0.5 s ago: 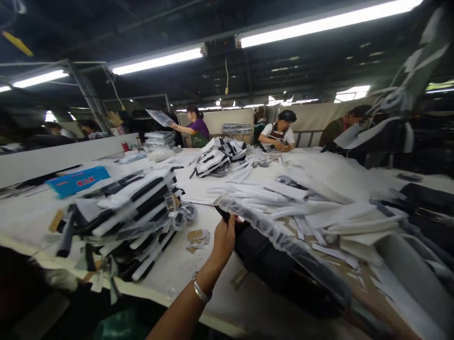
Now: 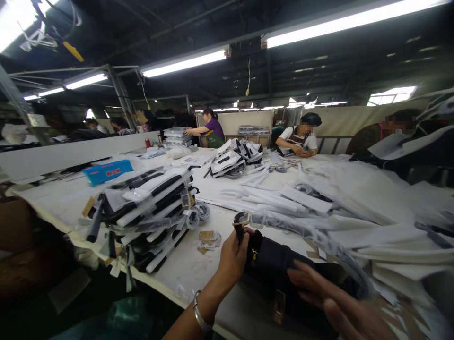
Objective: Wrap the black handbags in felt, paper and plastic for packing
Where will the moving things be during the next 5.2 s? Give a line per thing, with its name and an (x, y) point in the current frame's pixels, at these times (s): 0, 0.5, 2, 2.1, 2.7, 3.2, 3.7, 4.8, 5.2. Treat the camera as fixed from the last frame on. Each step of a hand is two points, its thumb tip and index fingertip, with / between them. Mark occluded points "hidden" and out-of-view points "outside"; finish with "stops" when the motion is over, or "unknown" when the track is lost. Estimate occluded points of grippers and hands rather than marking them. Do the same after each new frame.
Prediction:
black handbag with gold clasp: (291, 279) (267, 274) (269, 276) (266, 277) (281, 278) (289, 275) (299, 322) (283, 295) (283, 297)
left hand: (249, 235)/(252, 232) (234, 216)/(249, 212) (232, 217)/(251, 219) (241, 221)/(256, 223) (256, 233)/(254, 206) (247, 213)/(247, 210) (252, 224)/(249, 218) (271, 323)/(290, 308) (275, 331)/(288, 309)
right hand: (312, 291)/(292, 254) (254, 223)/(248, 215) (258, 221)/(256, 209) (261, 220)/(258, 206) (304, 252)/(300, 239) (340, 255)/(329, 236) (320, 239)/(314, 238) outside/(286, 300) outside/(291, 303)

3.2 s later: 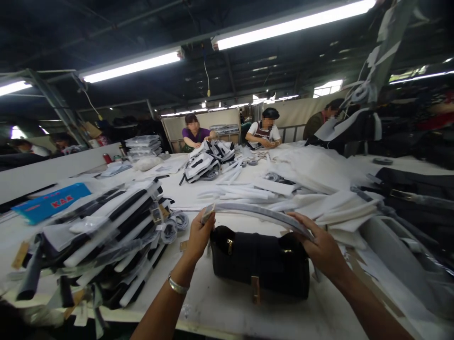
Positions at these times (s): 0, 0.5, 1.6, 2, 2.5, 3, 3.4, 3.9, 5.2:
black handbag with gold clasp: (260, 263) (275, 301) (262, 281) (262, 283) (259, 276) (261, 279) (257, 268) (255, 254) (259, 255)
left hand: (217, 215)/(217, 211) (224, 224)/(222, 218) (253, 311)/(268, 291) (257, 318)/(266, 293) (258, 305)/(268, 291) (255, 300)/(267, 289) (253, 291)/(264, 280) (248, 280)/(259, 267) (255, 278)/(258, 279)
right hand: (296, 231)/(288, 217) (284, 222)/(281, 221) (289, 314)/(264, 285) (288, 316)/(268, 286) (270, 283)/(261, 270) (250, 223)/(251, 225) (252, 234)/(249, 233) (259, 253)/(254, 252) (261, 265)/(256, 256)

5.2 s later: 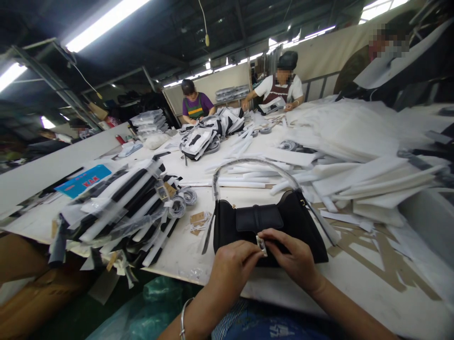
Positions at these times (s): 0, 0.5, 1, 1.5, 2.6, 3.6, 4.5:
black handbag with gold clasp: (265, 232) (268, 232) (272, 234) (276, 232) (270, 238) (257, 216) (263, 245)
left hand: (260, 255)/(263, 256) (266, 261)/(263, 254) (253, 253)/(254, 257) (254, 251)/(254, 255) (233, 228)/(230, 231) (214, 235)/(215, 227) (244, 270)/(263, 260)
right hand: (268, 241)/(262, 234) (269, 244)/(262, 233) (268, 245)/(255, 237) (269, 247)/(255, 236) (269, 253)/(263, 233) (297, 215)/(297, 201) (294, 267)/(266, 253)

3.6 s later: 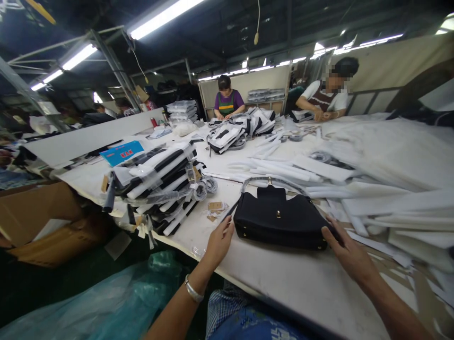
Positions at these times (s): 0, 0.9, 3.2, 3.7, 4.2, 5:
black handbag with gold clasp: (278, 217) (279, 246) (278, 246) (274, 247) (272, 248) (275, 244)
thin white wrapping sheet: hidden hidden (342, 178) (285, 216) (285, 219) (275, 239)
left hand: (234, 223)/(234, 217) (256, 263)/(278, 260) (263, 257)/(287, 265) (260, 267)/(287, 262) (267, 271)/(286, 263) (271, 274)/(284, 260)
right hand: (322, 226)/(323, 213) (308, 276)/(282, 254) (340, 207)/(327, 211) (288, 236)/(297, 228) (287, 256)/(282, 229) (288, 277)/(275, 249)

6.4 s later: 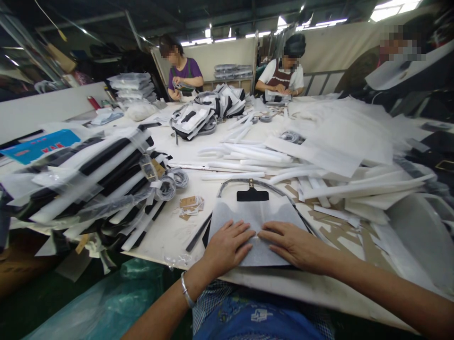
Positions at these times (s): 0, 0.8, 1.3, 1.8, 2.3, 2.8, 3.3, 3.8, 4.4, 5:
black handbag with gold clasp: (255, 232) (256, 233) (257, 233) (254, 209) (254, 201) (254, 220) (256, 212) (259, 233) (260, 235) (258, 238)
thin white wrapping sheet: (255, 232) (256, 234) (257, 233) (255, 210) (256, 204) (255, 222) (256, 213) (267, 236) (270, 239) (263, 247)
left hand: (251, 246)/(256, 233) (251, 249)/(258, 234) (249, 258)/(254, 230) (238, 216)/(241, 210) (243, 204)/(242, 206) (241, 216)/(244, 210) (250, 215)/(250, 213) (258, 254)/(259, 223) (258, 254)/(258, 225) (259, 254)/(250, 231)
right hand: (271, 247)/(258, 237) (273, 251)/(258, 235) (276, 253)/(265, 228) unknown

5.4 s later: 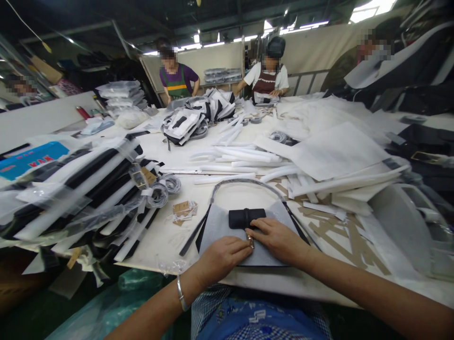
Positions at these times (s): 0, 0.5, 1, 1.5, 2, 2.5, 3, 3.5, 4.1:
thin white wrapping sheet: (255, 246) (251, 241) (254, 243) (250, 238) (251, 237) (249, 242) (246, 239) (247, 238) (251, 235)
white rectangular foam pad: (277, 148) (277, 148) (277, 148) (268, 171) (257, 197) (244, 230) (244, 236) (244, 238) (254, 238)
left hand: (246, 256)/(256, 250) (252, 270)/(256, 249) (247, 268)/(256, 248) (251, 265)/(253, 247) (250, 264)/(254, 248) (249, 269)/(253, 250) (247, 268)/(253, 252) (249, 272)/(257, 257) (258, 269)/(258, 242)
right hand: (258, 238)/(246, 232) (250, 240)/(250, 242) (262, 216)/(259, 211) (314, 165)/(308, 159) (270, 148)/(269, 141) (258, 237)/(243, 226) (257, 254)/(243, 242) (257, 254)/(243, 242) (271, 179)/(269, 174)

